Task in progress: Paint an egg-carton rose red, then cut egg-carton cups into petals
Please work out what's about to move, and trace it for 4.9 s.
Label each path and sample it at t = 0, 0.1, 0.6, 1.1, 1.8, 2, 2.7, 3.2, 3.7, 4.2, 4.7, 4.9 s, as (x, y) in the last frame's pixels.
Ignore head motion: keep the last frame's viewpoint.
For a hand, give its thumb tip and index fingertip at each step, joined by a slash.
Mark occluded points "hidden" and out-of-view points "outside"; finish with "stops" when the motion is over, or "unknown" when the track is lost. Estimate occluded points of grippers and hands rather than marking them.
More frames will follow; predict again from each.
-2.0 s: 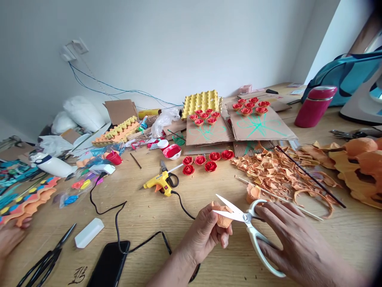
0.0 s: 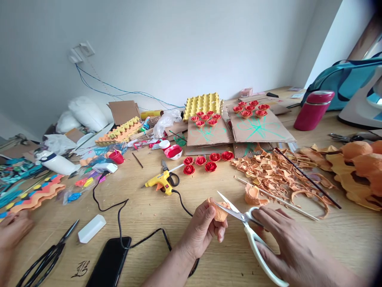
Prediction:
orange egg-carton cup: (220, 210) (220, 211) (218, 210) (217, 206) (217, 202) (217, 205) (216, 211) (219, 216) (218, 216) (216, 212) (221, 216) (220, 214)
left hand: (213, 205)/(222, 211) (214, 206)/(222, 212) (215, 205)/(220, 210) (224, 210)/(217, 211) (223, 210)/(219, 211) (222, 213)/(216, 198) (225, 217)/(212, 200) (228, 221)/(215, 204) (228, 221)/(214, 204) (226, 220)/(211, 200) (229, 225)/(216, 203) (228, 225)/(216, 202)
right hand: (255, 235)/(253, 228) (254, 235)/(251, 224) (254, 233)/(261, 243) (255, 230)/(259, 240) (249, 232)/(258, 247) (252, 234)/(262, 245) (252, 242)/(256, 239) (249, 244)/(253, 240) (250, 243)/(259, 248) (252, 241)/(259, 246) (252, 239)/(260, 240) (253, 239)/(261, 242)

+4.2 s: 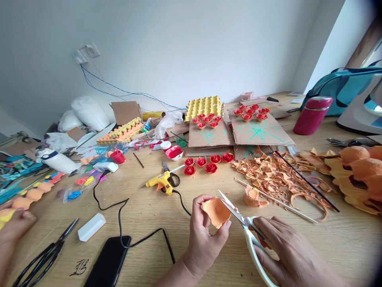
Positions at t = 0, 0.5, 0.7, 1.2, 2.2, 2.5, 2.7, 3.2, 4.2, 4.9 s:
orange egg-carton cup: (217, 212) (221, 216) (221, 214) (219, 212) (220, 209) (224, 214) (224, 212) (220, 208) stops
left hand: (226, 220)/(212, 200) (229, 225)/(217, 204) (228, 225)/(216, 203) (227, 222)/(216, 199) (225, 219)/(216, 202) (229, 225)/(221, 207) (227, 223)/(220, 205) (219, 213)/(214, 197) (221, 213)/(220, 200) (220, 215)/(218, 203)
right hand: (251, 242)/(259, 247) (251, 240)/(259, 241) (252, 240)/(260, 242) (252, 240)/(253, 230) (253, 238)/(262, 244) (253, 239)/(259, 240) (254, 240)/(259, 241) (254, 240)/(261, 247) (253, 237)/(260, 241) (254, 240)/(257, 241)

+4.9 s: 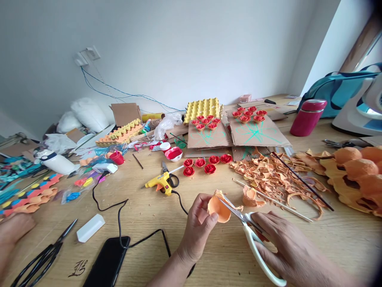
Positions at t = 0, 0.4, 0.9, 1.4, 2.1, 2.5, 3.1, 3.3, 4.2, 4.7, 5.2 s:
orange egg-carton cup: (219, 207) (224, 212) (220, 212) (223, 213) (222, 214) (220, 213) (223, 218) (220, 217) (226, 217) (224, 209) (220, 207)
left hand: (218, 214)/(217, 203) (224, 220)/(220, 208) (216, 215)/(218, 202) (219, 216)/(219, 207) (216, 214)/(218, 206) (213, 210)/(217, 203) (216, 214)/(220, 210) (211, 208)/(217, 207) (237, 236)/(225, 210) (228, 220)/(226, 202) (228, 220)/(219, 199)
right hand: (251, 239)/(254, 240) (250, 239)/(255, 239) (251, 242)/(258, 245) (249, 237)/(252, 237) (252, 242)/(256, 245) (250, 241)/(259, 248) (251, 241)/(256, 245) (249, 244)/(258, 250) (250, 239)/(260, 245) (248, 235)/(255, 245) (245, 235)/(251, 244)

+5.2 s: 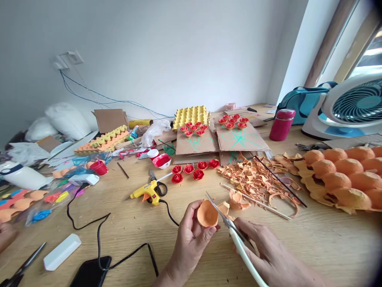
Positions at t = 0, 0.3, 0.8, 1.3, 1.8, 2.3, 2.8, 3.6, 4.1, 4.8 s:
white-handled scissors: (233, 230) (234, 228) (236, 229) (236, 226) (237, 229) (238, 229) (237, 227) (238, 231) (238, 231) (235, 218)
left hand: (215, 226)/(206, 206) (215, 228)/(208, 204) (215, 229)/(207, 204) (211, 220)/(204, 204) (215, 230)/(209, 211) (210, 222)/(206, 205) (211, 224)/(209, 210) (202, 218)/(206, 205) (207, 221)/(210, 209) (204, 211)/(204, 196)
right hand: (232, 240)/(238, 248) (233, 241)/(239, 243) (236, 241)/(245, 246) (239, 236)/(246, 242) (240, 237)/(245, 240) (238, 238)/(245, 241) (238, 235)/(246, 239) (237, 239)/(250, 245) (238, 237)/(247, 241) (237, 228)/(245, 233)

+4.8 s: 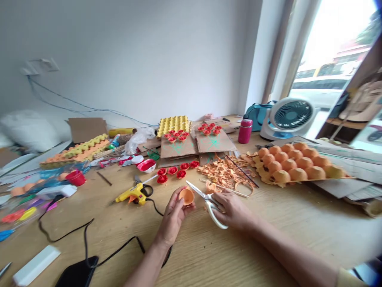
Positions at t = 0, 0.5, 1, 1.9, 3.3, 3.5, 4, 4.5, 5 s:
white-handled scissors: (209, 201) (209, 196) (212, 198) (214, 206) (212, 209) (212, 210) (215, 209) (218, 205) (217, 204)
orange egg-carton cup: (186, 197) (186, 200) (189, 204) (191, 208) (197, 211) (196, 211) (197, 211) (191, 207) (191, 202)
left hand: (184, 197)/(185, 187) (197, 203)/(190, 191) (199, 209)/(194, 197) (202, 212)/(197, 201) (205, 219)/(202, 205) (205, 219)/(202, 206) (204, 220)/(202, 206) (202, 215)/(195, 200) (198, 210)/(194, 194)
right hand: (210, 208)/(216, 211) (210, 204)/(216, 205) (214, 206)/(219, 209) (217, 215)/(223, 216) (215, 221)/(221, 216) (215, 221)/(221, 217) (217, 217)/(225, 219) (220, 212)/(226, 214) (218, 214)/(225, 214)

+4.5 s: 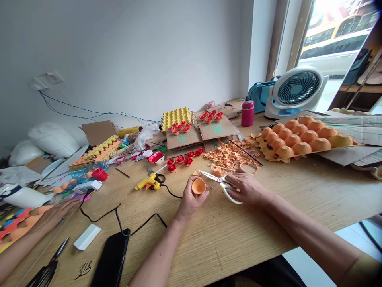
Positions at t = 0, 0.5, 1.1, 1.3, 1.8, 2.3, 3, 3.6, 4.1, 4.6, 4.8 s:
left hand: (209, 192)/(202, 181) (204, 188)/(200, 176) (207, 189)/(203, 177) (208, 190)/(206, 181) (199, 186)/(205, 189) (197, 187)/(209, 189) (198, 186)/(208, 190) (202, 189)/(206, 190) (210, 189)/(206, 183) (204, 187)/(201, 174) (204, 185)/(203, 176)
right hand: (225, 188)/(231, 190) (224, 190)/(230, 190) (225, 186)/(232, 187) (225, 188)/(231, 189) (223, 194)/(229, 191) (220, 193)/(223, 187) (221, 191)/(223, 187) (221, 193)/(222, 188) (222, 189)/(228, 188) (222, 190)/(226, 188) (222, 190)/(225, 187)

